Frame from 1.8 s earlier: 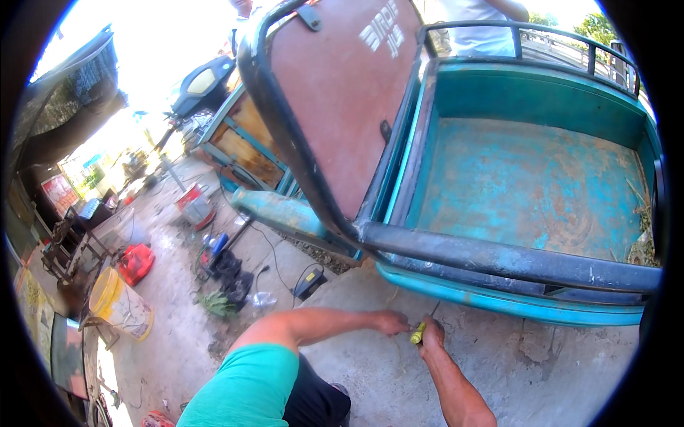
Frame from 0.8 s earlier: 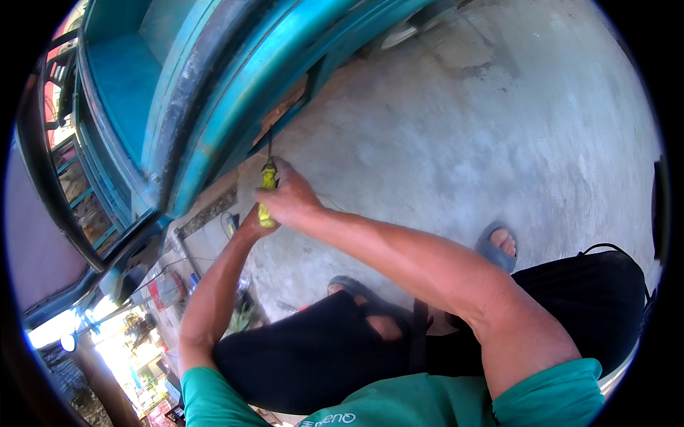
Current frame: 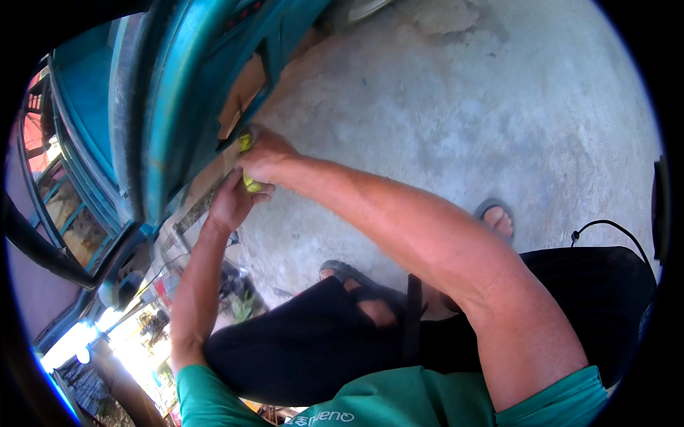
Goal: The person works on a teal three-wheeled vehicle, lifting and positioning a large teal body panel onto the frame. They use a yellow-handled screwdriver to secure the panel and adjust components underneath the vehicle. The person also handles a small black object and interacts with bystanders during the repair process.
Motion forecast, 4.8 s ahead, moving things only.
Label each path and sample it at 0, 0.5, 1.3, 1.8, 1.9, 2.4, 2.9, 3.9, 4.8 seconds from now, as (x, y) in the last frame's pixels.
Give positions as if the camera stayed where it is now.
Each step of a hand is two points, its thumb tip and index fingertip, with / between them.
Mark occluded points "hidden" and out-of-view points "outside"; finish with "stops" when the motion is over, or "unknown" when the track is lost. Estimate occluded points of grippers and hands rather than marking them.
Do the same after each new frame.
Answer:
yellow-handled screwdriver: (247, 149) (241, 151) (232, 187) (239, 176) (234, 166) (229, 149) (222, 148) (231, 128) (220, 150)
left hand: (242, 166)/(262, 164) (237, 161)/(261, 161) (238, 203)/(238, 192) (235, 197)/(250, 189) (229, 183)/(247, 175) (225, 157)/(242, 151) (216, 156)/(234, 150) (227, 130)/(239, 126) (215, 160)/(220, 149)
right hand: (239, 155)/(244, 137) (242, 153)/(243, 134) (366, 132)/(363, 121) (390, 134)/(385, 123) (393, 122)/(389, 109) (489, 104)/(481, 84) (490, 116)/(483, 98) (434, 134)/(429, 124) (382, 99)/(389, 106)

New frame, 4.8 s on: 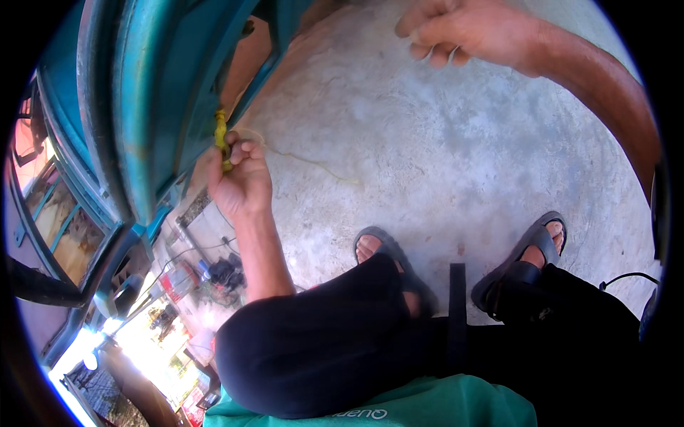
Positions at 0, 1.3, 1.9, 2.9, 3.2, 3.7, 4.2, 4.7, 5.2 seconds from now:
yellow-handled screwdriver: (221, 130) (223, 84) (251, 118) (255, 112) (257, 105) (271, 88) (270, 94) stops
left hand: (216, 142)/(221, 129) (226, 90)/(236, 87) (254, 102)/(260, 102) (265, 100)/(268, 100) (268, 96)/(269, 96) (280, 87)/(279, 89) (278, 88)/(278, 91) (277, 88)/(277, 91) (276, 82)/(275, 87)
right hand: (418, 68)/(424, 78) (411, 59)/(410, 59) unknown

